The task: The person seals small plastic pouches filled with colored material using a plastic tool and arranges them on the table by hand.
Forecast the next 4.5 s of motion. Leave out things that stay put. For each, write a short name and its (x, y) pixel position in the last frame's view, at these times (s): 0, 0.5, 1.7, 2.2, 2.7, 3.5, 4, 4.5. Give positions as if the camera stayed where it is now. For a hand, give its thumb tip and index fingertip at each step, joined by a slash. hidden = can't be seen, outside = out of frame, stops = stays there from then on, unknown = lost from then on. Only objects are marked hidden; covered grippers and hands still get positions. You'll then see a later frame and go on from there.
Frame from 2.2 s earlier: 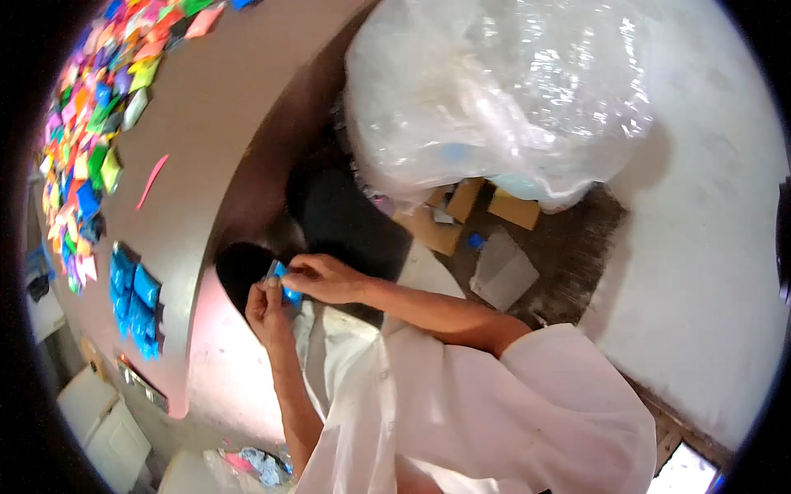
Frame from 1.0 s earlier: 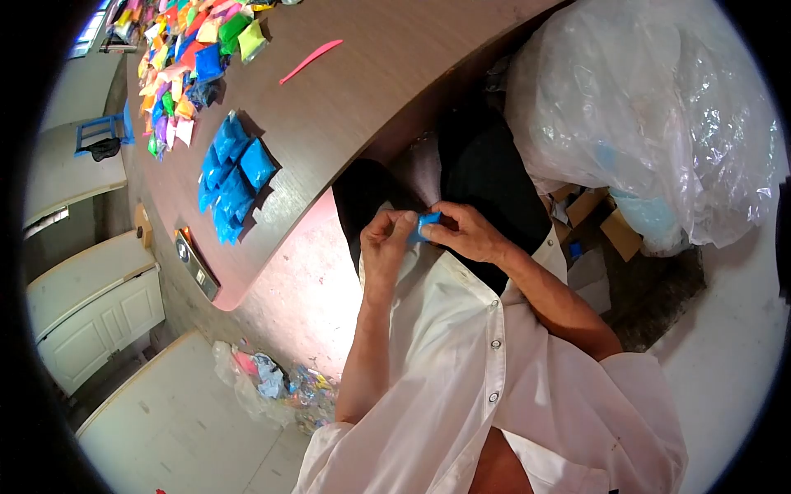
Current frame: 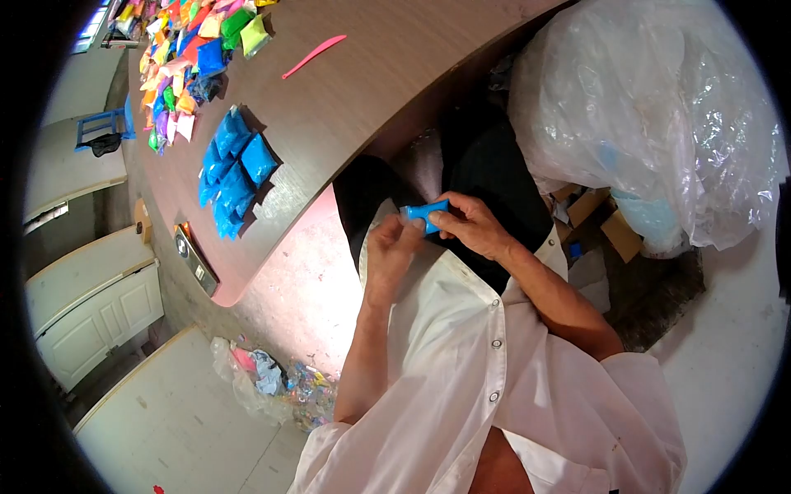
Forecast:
blue filled plastic pouch: (426, 216) (429, 211) (425, 233) (419, 238) (424, 228) (454, 222) (505, 213) (543, 266)
left hand: (421, 220)/(421, 228) (426, 224)/(429, 231) (414, 232)/(417, 232) (409, 236)/(410, 235) (410, 235)/(413, 234) (451, 231)/(444, 230) (486, 234)/(479, 222) (513, 270)/(489, 222)
right hand: (431, 216)/(429, 211) (434, 213)/(430, 207) (432, 234)/(429, 227) (424, 237)/(418, 229) (426, 232)/(423, 220) (474, 220)/(458, 211) (549, 241)/(527, 208) (587, 311)/(567, 267)

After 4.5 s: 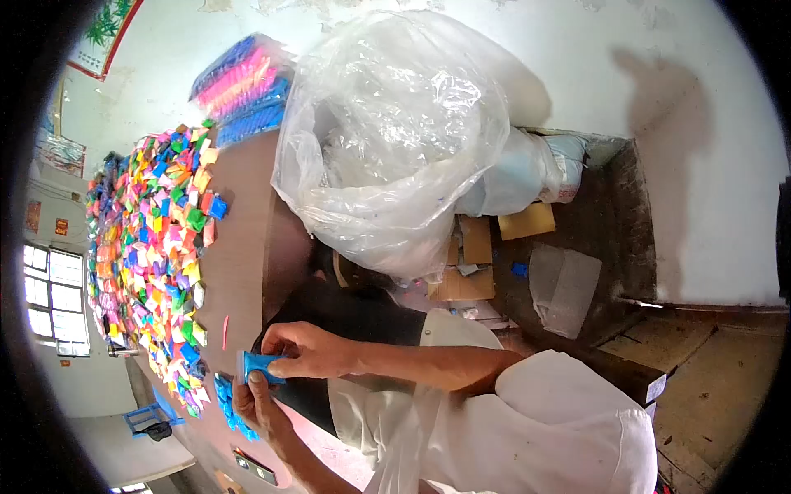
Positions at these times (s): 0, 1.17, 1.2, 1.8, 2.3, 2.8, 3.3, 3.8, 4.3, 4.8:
blue filled plastic pouch: (260, 367) (257, 378) (257, 378) (278, 403) (287, 406) (289, 405) (282, 399) (284, 395) (285, 399) (287, 401)
left hand: (248, 374)/(254, 364) (264, 386)/(272, 380) (264, 387)/(272, 382) (272, 405)/(286, 406) (270, 405)/(283, 411) (276, 405)/(285, 407) (284, 403)/(296, 406) (290, 403)/(303, 408) (292, 403)/(299, 405) (288, 405)/(296, 404)
right hand: (271, 370)/(266, 361) (250, 377)/(259, 380) (251, 378)/(260, 380) (268, 400)/(276, 400) (275, 398)/(282, 397) (277, 400)/(283, 398) (276, 395)/(280, 395) (277, 394)/(284, 393) (280, 396)/(280, 394) (283, 400)/(283, 399)

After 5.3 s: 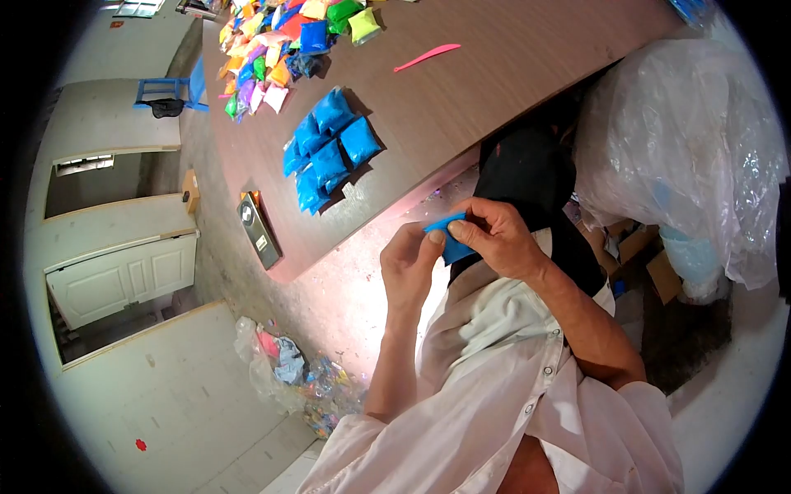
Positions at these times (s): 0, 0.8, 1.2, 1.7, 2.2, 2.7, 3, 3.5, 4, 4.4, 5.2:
blue filled plastic pouch: (451, 237) (450, 243) (441, 237) (438, 230) (442, 223) (444, 218) (441, 217) (443, 223) (447, 226) (443, 235) (448, 247)
left hand: (435, 231)/(437, 231) (430, 229)/(434, 234) (430, 232)/(435, 234) (435, 234)/(435, 250) (443, 235)/(446, 248) (447, 238)/(451, 248) (448, 235)/(450, 244) (454, 239)/(452, 239) (447, 237)/(449, 240) (438, 235)/(438, 240) (430, 234)/(434, 235)

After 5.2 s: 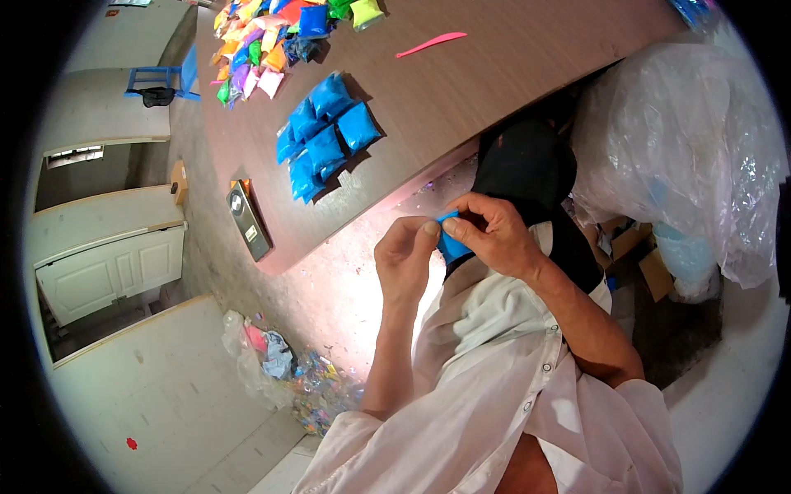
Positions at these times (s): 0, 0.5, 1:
blue filled plastic pouch: (450, 238) (443, 232) (448, 219)
left hand: (431, 224)/(434, 226) (442, 229)/(446, 229) (450, 232)/(452, 236)
right hand: (446, 225)/(443, 220) (453, 216)/(449, 212) (459, 216)/(457, 205)

